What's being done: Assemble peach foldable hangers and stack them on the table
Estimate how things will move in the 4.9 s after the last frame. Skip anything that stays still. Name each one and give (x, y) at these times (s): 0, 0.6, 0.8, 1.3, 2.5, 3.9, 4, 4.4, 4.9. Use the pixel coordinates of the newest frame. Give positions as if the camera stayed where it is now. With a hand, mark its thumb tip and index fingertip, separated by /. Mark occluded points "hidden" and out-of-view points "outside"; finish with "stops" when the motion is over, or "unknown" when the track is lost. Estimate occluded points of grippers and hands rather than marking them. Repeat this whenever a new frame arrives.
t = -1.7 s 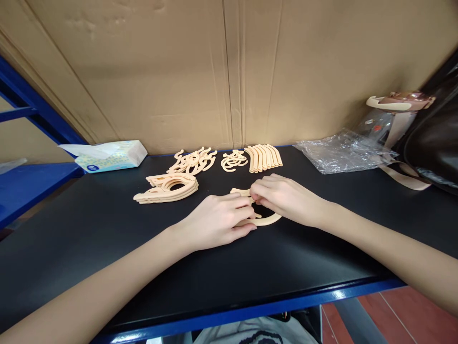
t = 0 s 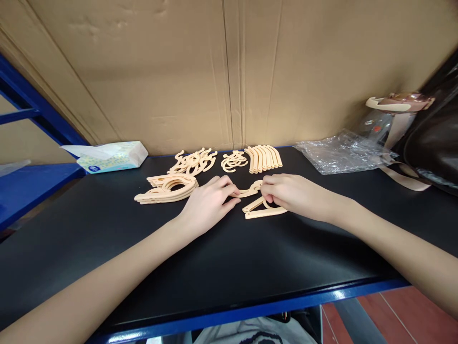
small peach hanger clip: (247, 192) (245, 193) (246, 192) (246, 193) (246, 199) (243, 208) (243, 208) (243, 209) (242, 212)
left hand: (237, 198)/(237, 197) (236, 194)/(233, 192) (231, 193)/(235, 194) (238, 200)/(238, 199) (239, 206)/(243, 202) (240, 210)/(228, 220) (240, 210)/(229, 219) (243, 212)/(232, 220) (242, 214)/(231, 222)
right hand: (275, 194)/(274, 205) (278, 192)/(272, 201) (274, 192)/(272, 201) (266, 185)/(267, 191) (260, 190)/(265, 194) (252, 219)/(260, 218) (252, 219)/(258, 217) (253, 223)/(253, 214) (259, 199)/(274, 206)

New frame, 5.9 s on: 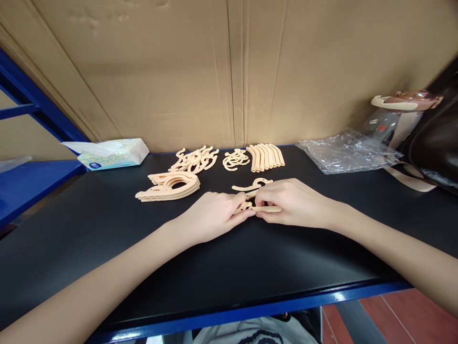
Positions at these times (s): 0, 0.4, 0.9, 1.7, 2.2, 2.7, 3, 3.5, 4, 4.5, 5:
peach foldable hanger body: (269, 204) (268, 203) (269, 200) (269, 198) (274, 190) (273, 191) (274, 191) (274, 192) (273, 193) (268, 202) (269, 204)
small peach hanger clip: (245, 205) (243, 206) (244, 205) (244, 205) (244, 204) (245, 205) (246, 206) (249, 204) (249, 206) (247, 214) (246, 215)
left hand: (252, 212)/(237, 214) (251, 214)/(241, 208) (252, 214)/(242, 207) (249, 211)/(239, 206) (249, 211)/(237, 205) (247, 211)/(232, 207) (245, 210)/(233, 209) (247, 208)/(241, 205) (249, 211)/(240, 211) (249, 219)/(235, 219) (248, 220)/(233, 222)

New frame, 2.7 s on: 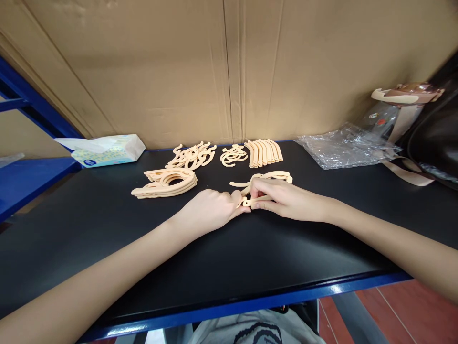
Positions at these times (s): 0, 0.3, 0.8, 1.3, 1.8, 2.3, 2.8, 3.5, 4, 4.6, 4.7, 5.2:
peach foldable hanger body: (270, 186) (272, 187) (271, 188) (271, 189) (265, 198) (266, 200) (265, 200) (263, 202) (262, 206) (261, 200) stops
small peach hanger clip: (242, 202) (244, 202) (246, 200) (246, 202) (244, 210) (243, 211) (241, 212) (240, 215) (238, 225) (237, 218) (236, 217) (254, 207)
left hand: (244, 207)/(230, 204) (242, 206)/(230, 205) (244, 204)/(238, 202) (246, 207)/(237, 207) (247, 215)/(232, 215) (246, 216)/(230, 218) (246, 217)/(229, 218) (249, 217)/(231, 221) (231, 219)/(230, 223) (228, 210)/(240, 217) (228, 209)/(243, 212) (249, 206)/(248, 200)
right hand: (253, 202)/(260, 204) (250, 203)/(261, 204) (252, 204)/(260, 205) (253, 206)/(260, 205) (254, 210)/(261, 213) (254, 211)/(261, 210) (256, 192)/(258, 195) (263, 194)/(257, 195) (257, 187)/(253, 190) (261, 179)/(258, 184) (262, 178)/(259, 182) (264, 177)/(258, 177)

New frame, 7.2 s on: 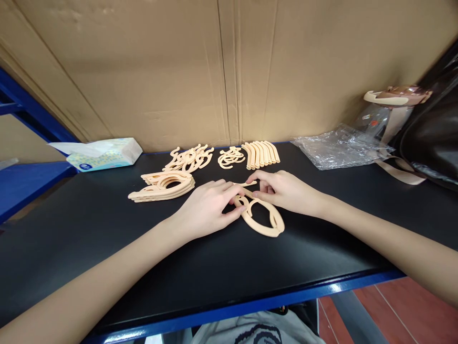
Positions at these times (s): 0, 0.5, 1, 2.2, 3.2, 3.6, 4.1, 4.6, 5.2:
peach foldable hanger body: (260, 212) (238, 218) (234, 207) (237, 201) (234, 202) (233, 203) (233, 203) (235, 199) (237, 189)
small peach hanger clip: (242, 202) (234, 200) (237, 190) hidden (235, 191) (235, 192) (235, 191) (239, 192) hidden
small peach hanger clip: (248, 183) (248, 183) (247, 178) (260, 188) (276, 196) (277, 194) (269, 187) (258, 181) (255, 185)
left hand: (245, 206)/(241, 202) (238, 206)/(240, 198) (226, 195)/(235, 195) (245, 210)/(247, 206) (238, 202)/(245, 189) (232, 203)/(241, 190) (248, 207)/(249, 192) (246, 213)/(253, 206) (242, 195)/(250, 191)
right hand: (252, 194)/(248, 187) (251, 198)/(249, 200) (256, 186)/(256, 189) (267, 187)/(255, 192) (273, 185)/(276, 191) (287, 197)/(276, 195) (267, 190)/(276, 194) (265, 183)/(269, 190) (256, 185)/(260, 197)

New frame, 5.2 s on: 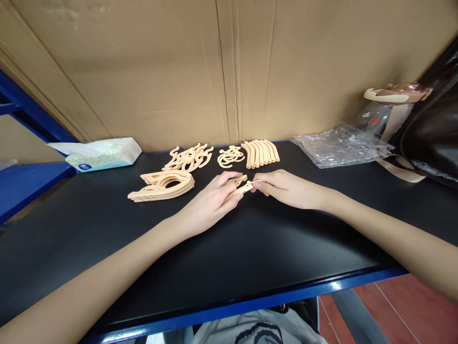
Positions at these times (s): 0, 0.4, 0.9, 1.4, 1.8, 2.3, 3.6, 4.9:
small peach hanger clip: (255, 183) (258, 184) (254, 186) (254, 187) (254, 189) (254, 189) (254, 192) (249, 173)
left hand: (242, 194)/(249, 190) (243, 196)/(251, 189) (243, 197)/(251, 190) (243, 198)/(249, 194) (243, 200)/(248, 199) (243, 199)/(248, 199) (244, 200)/(253, 197) (235, 192)/(233, 188)
right hand: (255, 184)/(260, 196) (251, 192)/(264, 199) (249, 191)/(262, 201) (249, 191)/(261, 198) (249, 194)/(263, 197) (251, 195)/(262, 189) (251, 196)/(260, 192) (262, 188)/(258, 194)

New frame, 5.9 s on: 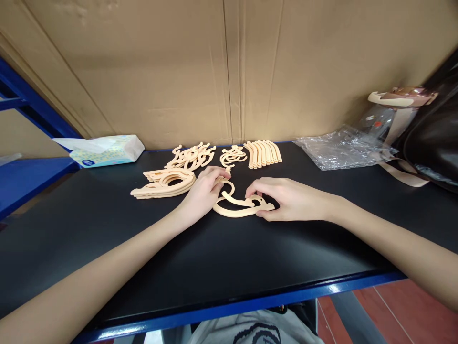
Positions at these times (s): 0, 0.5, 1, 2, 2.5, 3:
peach foldable hanger body: (231, 198) (232, 198) (233, 198) (238, 201) (244, 202) (253, 203)
small peach hanger clip: hidden hidden hidden (232, 187) (237, 191) (242, 192)
small peach hanger clip: (248, 201) (254, 202) (256, 199) (252, 194) (253, 193) (259, 192)
left hand: (222, 181)/(229, 179) (222, 181)/(230, 180) (223, 182)/(229, 177) (231, 188)/(235, 180) (227, 191)/(241, 183) (234, 198)/(244, 183)
right hand: (261, 211)/(250, 202) (264, 208)/(253, 210) (264, 205)/(256, 208) (263, 194)/(253, 197) (264, 188)/(252, 190) (263, 184)/(260, 182)

